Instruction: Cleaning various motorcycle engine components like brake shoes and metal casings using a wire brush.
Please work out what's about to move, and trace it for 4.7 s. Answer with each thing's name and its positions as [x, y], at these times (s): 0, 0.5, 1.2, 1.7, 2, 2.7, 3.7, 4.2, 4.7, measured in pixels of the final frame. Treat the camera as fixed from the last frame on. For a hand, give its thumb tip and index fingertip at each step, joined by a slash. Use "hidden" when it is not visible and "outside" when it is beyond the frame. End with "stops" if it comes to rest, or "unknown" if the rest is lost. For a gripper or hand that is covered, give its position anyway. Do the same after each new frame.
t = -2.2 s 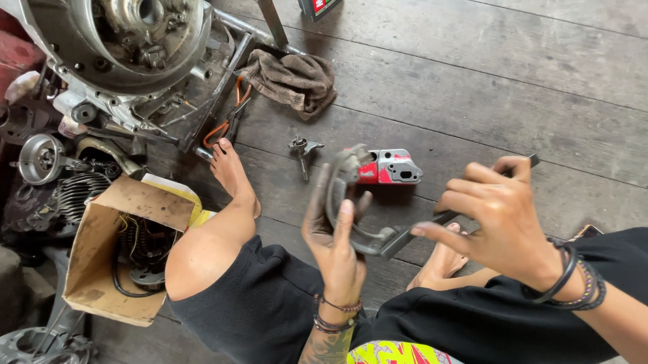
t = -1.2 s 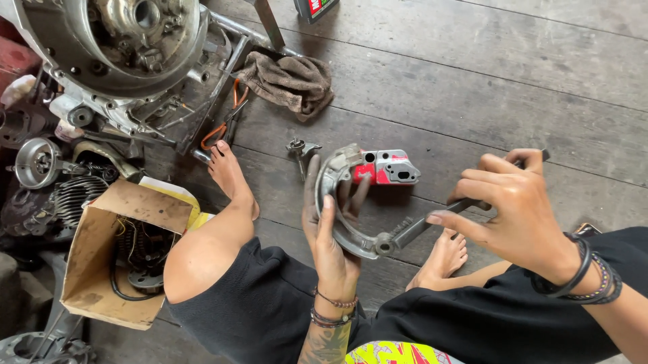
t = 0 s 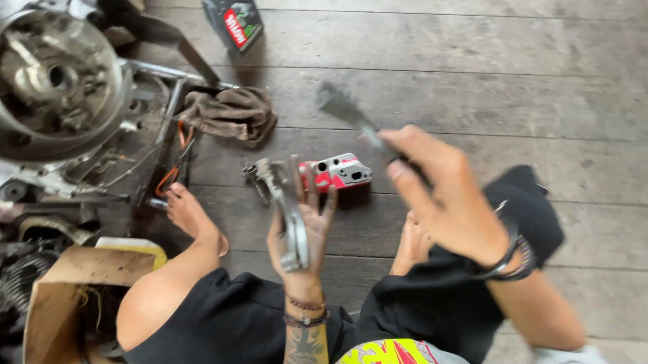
curved metal brake shoe: [288, 214] [282, 225] [293, 230] [283, 221] [289, 223] [304, 237] [307, 231] [304, 236] [298, 234]
dark grey wire brush: [385, 148] [332, 269] [342, 202] [385, 133] [375, 139] [366, 158] [359, 175] [348, 194] [361, 162]
left hand: [280, 202]/[280, 166] [267, 208]/[269, 172] [270, 212]/[294, 191] [277, 218]/[268, 166] [274, 213]/[288, 184] [292, 206]/[301, 167] [295, 201]/[304, 167] [290, 207]/[302, 170] [283, 207]/[302, 171]
right hand: [398, 174]/[377, 142] [335, 281]/[319, 253] [354, 208]/[335, 192] [384, 148]/[396, 123] [352, 150]/[378, 136] [342, 168]/[375, 157] [335, 182]/[359, 171] [328, 207]/[349, 189] [345, 174]/[365, 157]

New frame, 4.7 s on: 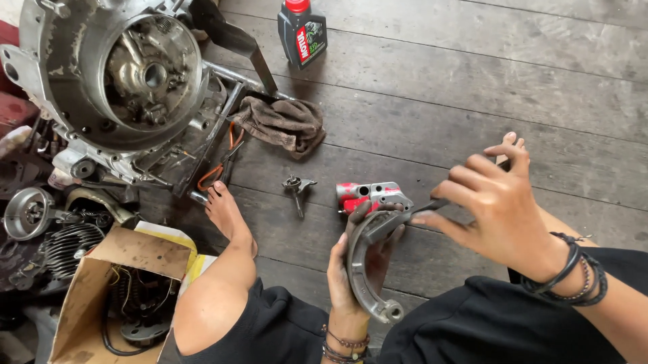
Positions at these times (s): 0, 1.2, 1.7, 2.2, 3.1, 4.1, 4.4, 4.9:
dark grey wire brush: [435, 205] [436, 200] [428, 211] [415, 233] [419, 251] [445, 213] [434, 223] [429, 222]
left hand: [346, 235]/[368, 202] [347, 230]/[363, 201] [353, 230]/[369, 201] [352, 224]/[367, 194] [355, 224]/[366, 196] [345, 230]/[356, 192] stops
right hand: [416, 214]/[440, 201] [410, 200]/[439, 197] [404, 225]/[427, 211] [399, 247]/[415, 228] [405, 268]/[423, 250] [432, 223]/[454, 210] [412, 221]/[438, 218] [410, 223]/[442, 224]

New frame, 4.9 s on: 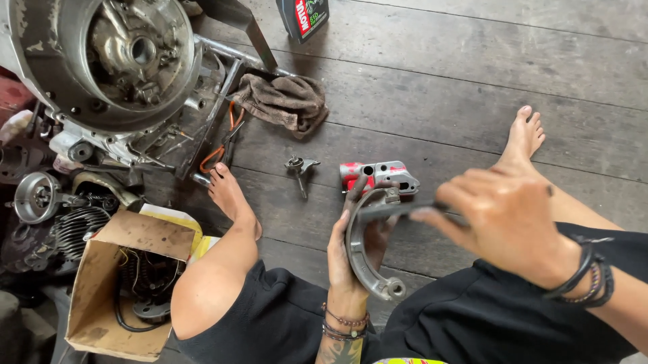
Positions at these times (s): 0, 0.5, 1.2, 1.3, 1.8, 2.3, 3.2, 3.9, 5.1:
curved metal brake shoe: [355, 245] [344, 249] [343, 253] [345, 257] [298, 240] [332, 147] [322, 151] [338, 160] [317, 42]
dark grey wire brush: [437, 206] [485, 179] [479, 190] [480, 197] [380, 271] [406, 213] [478, 89] [440, 124] [579, 58]
left hand: [347, 212]/[364, 175] [338, 215]/[353, 172] [335, 221]/[358, 182] [334, 223]/[359, 196] [267, 212]/[297, 197] [280, 115]/[311, 105] [331, 158]/[358, 109] [338, 118]/[379, 132] [323, 4]/outside
right hand: [417, 207]/[451, 208] [481, 184]/[502, 183] [477, 197]/[506, 197] [478, 207]/[501, 198] [382, 292]/[352, 250] [379, 193]/[369, 155] [452, 108]/[466, 93] [404, 135]/[429, 120] [551, 109]/[537, 79]

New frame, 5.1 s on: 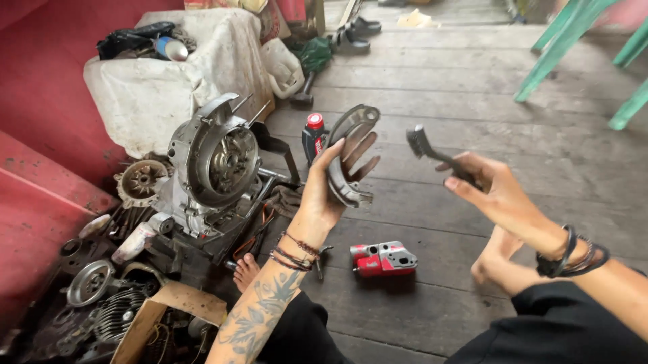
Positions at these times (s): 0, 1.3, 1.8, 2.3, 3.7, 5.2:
curved metal brake shoe: [336, 157] [399, 136] [363, 186] [354, 208] [341, 198] [332, 214]
dark grey wire brush: [451, 164] [491, 30] [449, 66] [411, 93] [394, 109] [372, 159]
left hand: [339, 143]/[361, 126] [413, 136]/[414, 78] [368, 154]/[390, 136] [351, 165]/[387, 163] [337, 158]/[367, 151] [329, 177]/[342, 181]
right hand: [446, 185]/[439, 174] [470, 13]/[485, 17] [418, 71]/[426, 81] [379, 107]/[387, 109] [362, 107]/[376, 117] [353, 163]/[357, 168]

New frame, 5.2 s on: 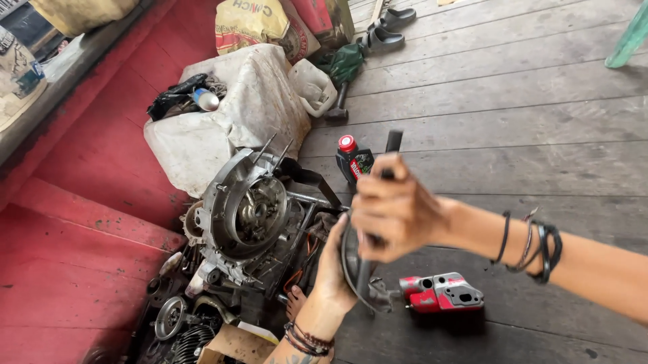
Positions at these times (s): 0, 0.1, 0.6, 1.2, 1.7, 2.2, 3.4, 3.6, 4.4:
curved metal brake shoe: [350, 265] [350, 267] [347, 259] [344, 241] [344, 256] [343, 257] [337, 242] [342, 253] [344, 241]
dark grey wire brush: [378, 217] [381, 177] [374, 204] [380, 211] [385, 167] [374, 187] [391, 155] [382, 176] [387, 173]
left hand: [342, 220]/[359, 222] [348, 216]/[380, 206] [339, 217]/[359, 216] [331, 210]/[355, 208] [337, 203]/[369, 193] [331, 213]/[355, 208] [321, 208]/[360, 197] [331, 207]/[358, 195] [331, 192]/[360, 191]
right hand: [351, 229]/[361, 230] [360, 183]/[370, 187] [347, 214]/[362, 218] [359, 219]/[372, 218] [358, 174]/[372, 179] [346, 195]/[363, 196] [361, 152]/[376, 157] [350, 179]/[366, 181] [349, 178]/[366, 176]

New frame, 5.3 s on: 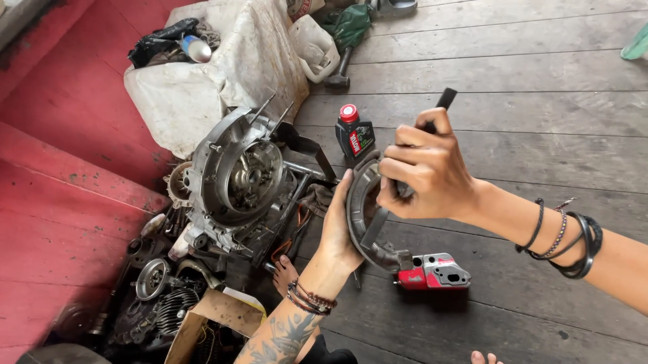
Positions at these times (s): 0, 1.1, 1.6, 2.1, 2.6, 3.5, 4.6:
curved metal brake shoe: [355, 212] [363, 229] [381, 178] [386, 258] [351, 275] [383, 275] [391, 280]
dark grey wire brush: [403, 177] [442, 144] [434, 198] [453, 203] [435, 202] [459, 231] [449, 239]
left hand: [345, 172]/[371, 176] [358, 176]/[392, 169] [352, 140]/[364, 137] [366, 290]/[410, 234] [356, 310]/[367, 261] [400, 311]/[382, 249] [378, 272]/[392, 237]
right hand: [380, 171]/[397, 180] [408, 133]/[424, 143] [423, 220]/[411, 185] [436, 222]/[449, 229] [383, 228]/[426, 204] [408, 253]/[444, 234] [399, 265]/[429, 243]

